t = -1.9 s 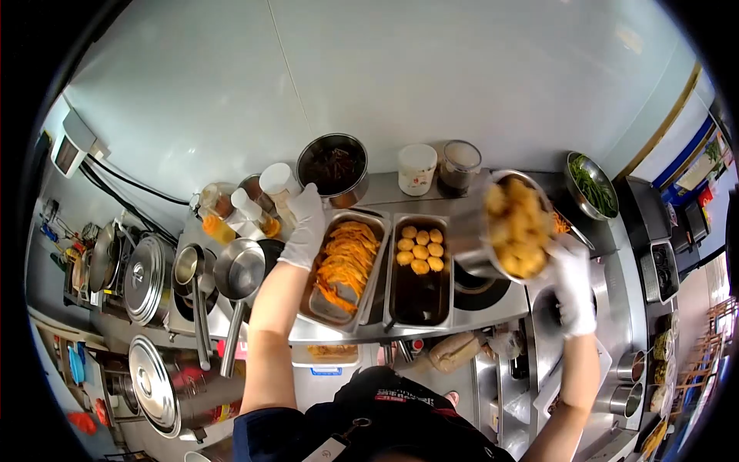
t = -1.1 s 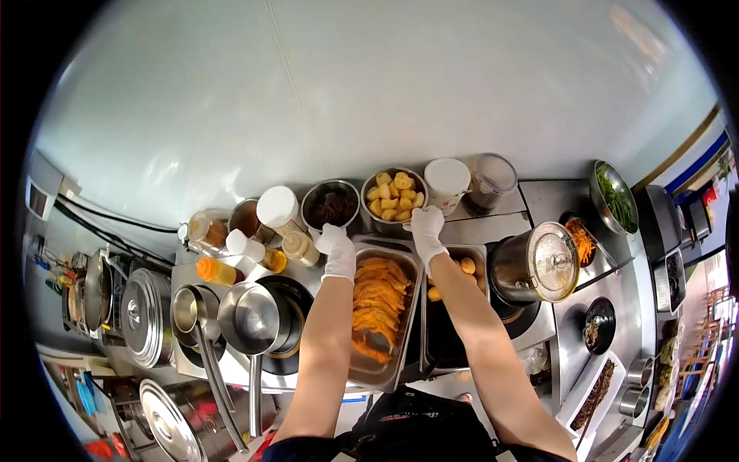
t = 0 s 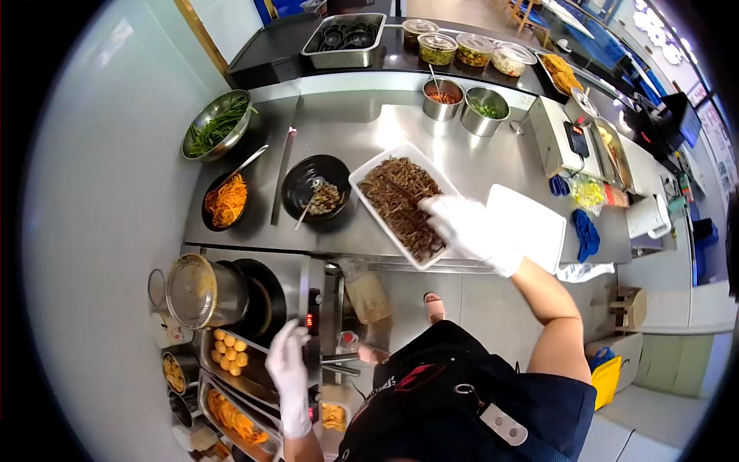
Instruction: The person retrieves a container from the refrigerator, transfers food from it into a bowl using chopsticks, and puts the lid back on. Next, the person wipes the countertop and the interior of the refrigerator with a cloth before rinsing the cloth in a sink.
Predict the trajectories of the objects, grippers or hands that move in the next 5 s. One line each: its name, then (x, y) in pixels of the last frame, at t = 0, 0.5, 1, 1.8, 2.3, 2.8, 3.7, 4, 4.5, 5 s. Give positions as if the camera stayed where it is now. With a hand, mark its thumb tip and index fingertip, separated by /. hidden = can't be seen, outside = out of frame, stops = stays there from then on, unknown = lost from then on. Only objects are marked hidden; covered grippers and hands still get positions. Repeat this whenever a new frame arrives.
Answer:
pair of long brown chopsticks: (418, 204) (466, 226) (475, 213) outside outside outside outside hidden hidden hidden
left hand: (291, 338)/(291, 322) (407, 257)/(399, 244) (407, 267)/(408, 260) (424, 458)/(415, 447) outside outside outside outside (370, 388)/(375, 378) (404, 240)/(395, 233)
right hand: (436, 231)/(425, 213) (486, 257)/(476, 245) (510, 263)/(500, 247) (467, 438)/(452, 452) outside outside outside outside (540, 266)/(546, 260) (565, 254)/(565, 254)

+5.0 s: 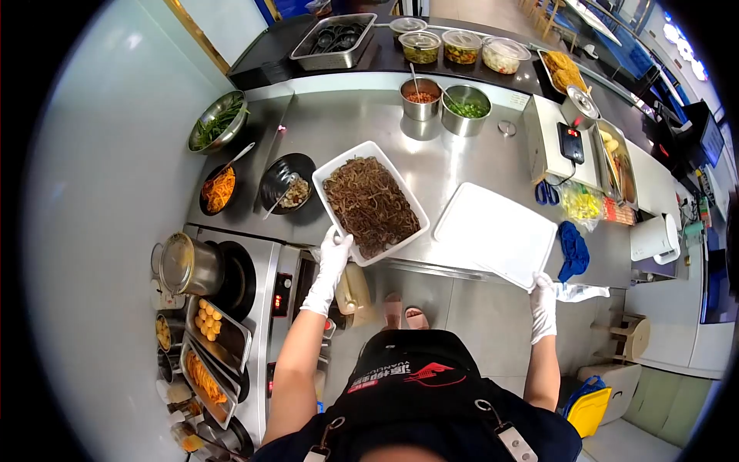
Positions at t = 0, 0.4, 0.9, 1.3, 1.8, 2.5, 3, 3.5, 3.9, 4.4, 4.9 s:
white plastic food container: (371, 203) (386, 196) (386, 194) (387, 194) (387, 195) (391, 206) (392, 208) (387, 214) (390, 217) (390, 220) (340, 215)
white plastic container lid: (495, 234) (405, 141) (373, 186) (380, 184) (386, 187) (389, 198) (388, 196) (384, 204) (391, 208) (391, 214) (335, 211)
blue cleaning cloth: (573, 249) (573, 249) (573, 249) (573, 249) (573, 249) (573, 249) (573, 249) (573, 249) (573, 249) (573, 249) (553, 244)
left hand: (349, 237)/(344, 229) (358, 224)/(356, 216) (351, 201)/(355, 197) (354, 204)/(355, 199) (356, 206)/(354, 205) (372, 252)/(378, 249) (367, 249)/(374, 242) (360, 250)/(368, 243) (362, 247)/(375, 240) (356, 242)/(370, 237) (299, 247)/(311, 242)
right hand: (536, 271)/(536, 271) (467, 202)/(465, 192) (426, 240)/(419, 226) (429, 198)/(437, 199) (429, 208)/(436, 214) (421, 184)/(429, 178) (411, 150)/(416, 153) (370, 154)/(376, 155) (360, 160)/(370, 160) (410, 158)/(415, 156) (536, 218)/(545, 206)

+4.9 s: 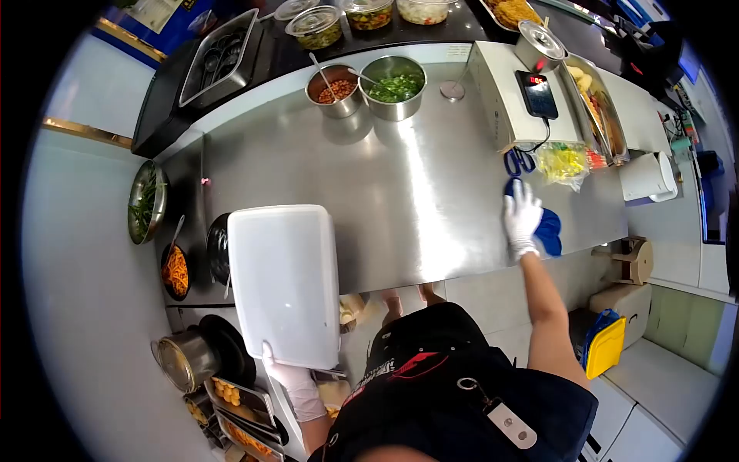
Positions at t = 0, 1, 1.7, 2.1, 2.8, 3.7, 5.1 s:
white plastic food container: (289, 286) (296, 251) (330, 205) (314, 196) (273, 215) (216, 296) (214, 365)
white plastic container lid: (283, 285) (294, 249) (329, 203) (313, 194) (272, 213) (211, 297) (206, 370)
blue cleaning cloth: (538, 222) (303, 224) (418, 202) (406, 244) (347, 249) (385, 193) (277, 273)
left hand: (264, 342)/(275, 322) (272, 299)/(277, 281) (295, 252)/(301, 235) (285, 244)/(291, 229) (255, 265)/(263, 248) (208, 363)/(215, 344) (223, 425)/(225, 413)
right hand: (512, 199)/(521, 182) (318, 244)/(294, 233) (390, 223)/(378, 220) (431, 231)/(410, 226) (352, 252)/(345, 244) (360, 194)/(379, 162) (283, 290)/(267, 282)

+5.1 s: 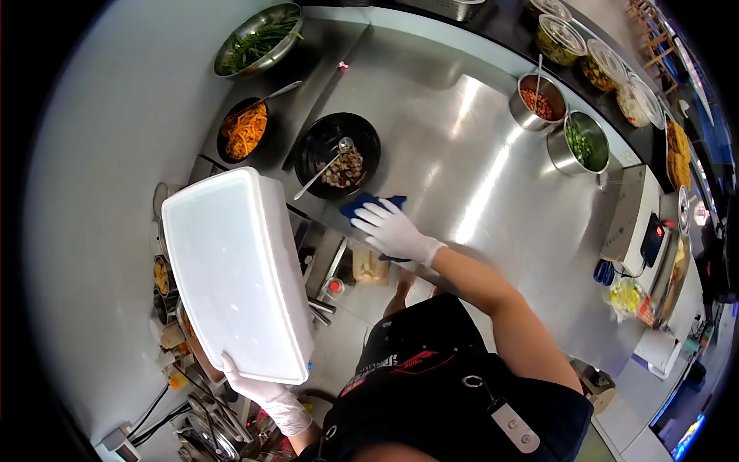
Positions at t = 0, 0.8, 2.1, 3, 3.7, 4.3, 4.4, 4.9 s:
white plastic food container: (245, 275) (345, 219) (483, 235) (578, 298) (619, 329) (593, 390) (582, 420) outside
white plastic container lid: (231, 275) (329, 209) (483, 225) (584, 292) (625, 324) (596, 389) (585, 419) outside
blue cleaning cloth: (374, 215) (501, 263) (594, 227) (593, 350) (627, 366) (474, 449) (466, 456) outside
left hand: (222, 355)/(225, 335) (276, 308)/(288, 274) (415, 303)/(413, 260) (551, 347)/(547, 298) (612, 377)/(603, 343) (589, 403)/(587, 381) (582, 429)/(583, 410) outside
right hand: (369, 237)/(358, 217) (479, 285)/(489, 272) (593, 222)/(613, 214) (595, 355)/(601, 352) (612, 365)/(622, 362) (478, 448)/(482, 446) (468, 457)/(474, 455) outside

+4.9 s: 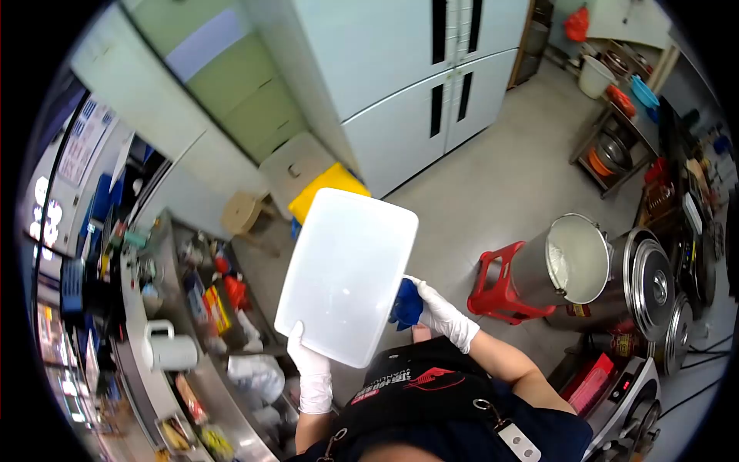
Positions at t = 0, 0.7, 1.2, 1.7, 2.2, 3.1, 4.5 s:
white plastic food container: (346, 277) (475, 106) (477, 73) (462, 86) (510, 106) (537, 137) (451, 145)
white plastic container lid: (346, 276) (475, 105) (477, 73) (461, 86) (509, 106) (536, 137) (450, 145)
blue cleaning cloth: (405, 304) (492, 139) (513, 98) (488, 62) (462, 32) (488, 53) hidden
pale blue refrigerator door: (372, 49) (372, 49) (372, 49) (358, 7) (354, 18) (369, 84) (284, 93)
left hand: (299, 324)/(302, 307) (438, 104)/(441, 107) (447, 69)/(448, 75) (457, 90)/(446, 97) (533, 117)/(518, 124) (569, 142)/(555, 150) (487, 145)/(476, 158)
right hand: (421, 284)/(398, 279) (499, 118)/(496, 125) (506, 84)/(502, 86) (460, 31)/(452, 27) (459, 37)/(455, 34) (491, 55)/(488, 59) (346, 22)/(341, 24)

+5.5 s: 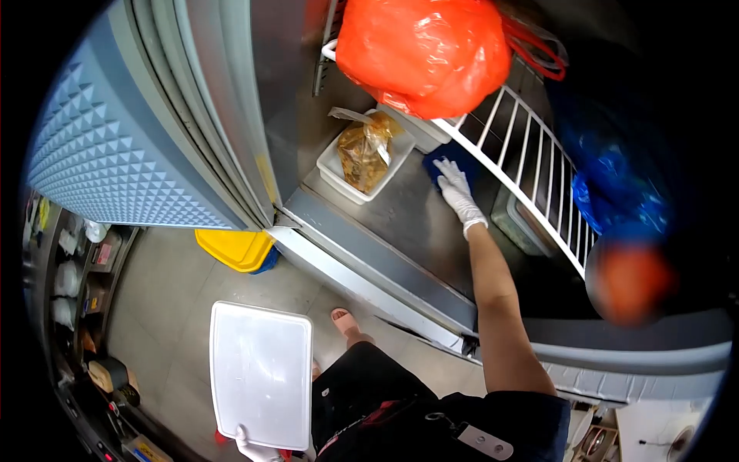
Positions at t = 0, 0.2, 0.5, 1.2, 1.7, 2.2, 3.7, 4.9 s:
white plastic food container: (261, 374) hidden hidden hidden hidden (257, 385) (471, 161) (484, 162)
white plastic container lid: (261, 373) hidden hidden hidden hidden (258, 384) (475, 153) (489, 153)
blue cleaning cloth: (448, 167) (437, 179) (433, 175) (456, 178) (470, 180) (462, 218) (461, 234) (423, 205)
right hand: (438, 178)/(435, 162) (426, 194)/(424, 181) (434, 172)/(439, 159) (476, 146)/(490, 145) (467, 176)/(488, 175) (451, 222)/(475, 216) (444, 246)/(469, 233) (435, 177)/(434, 163)

